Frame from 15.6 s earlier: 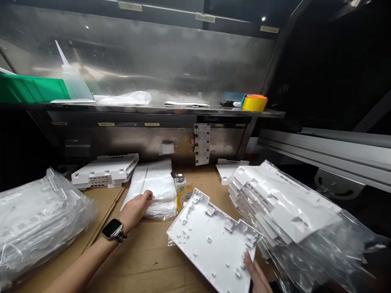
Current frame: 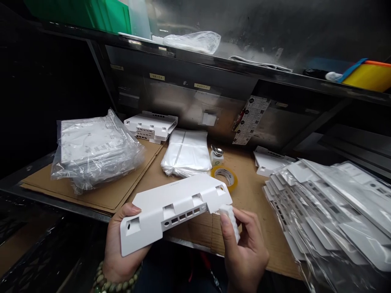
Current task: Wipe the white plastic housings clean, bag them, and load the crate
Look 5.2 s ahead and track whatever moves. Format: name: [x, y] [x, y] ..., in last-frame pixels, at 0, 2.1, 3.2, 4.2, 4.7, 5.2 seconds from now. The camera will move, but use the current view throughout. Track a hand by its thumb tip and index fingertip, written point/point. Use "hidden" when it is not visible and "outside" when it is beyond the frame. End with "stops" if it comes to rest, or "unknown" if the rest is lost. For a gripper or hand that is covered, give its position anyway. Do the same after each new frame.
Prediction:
white plastic housing: hidden [172, 206] [165, 195] [180, 203] [182, 203] [185, 190]
small white wiping cloth: [230, 221] [245, 212] [149, 244] [262, 208] [237, 202] [217, 215]
right hand: [223, 217]/[227, 212] [242, 213]/[247, 207] [147, 241]/[144, 232] [260, 204]/[258, 199] [239, 207]/[233, 199] [216, 219]/[214, 212]

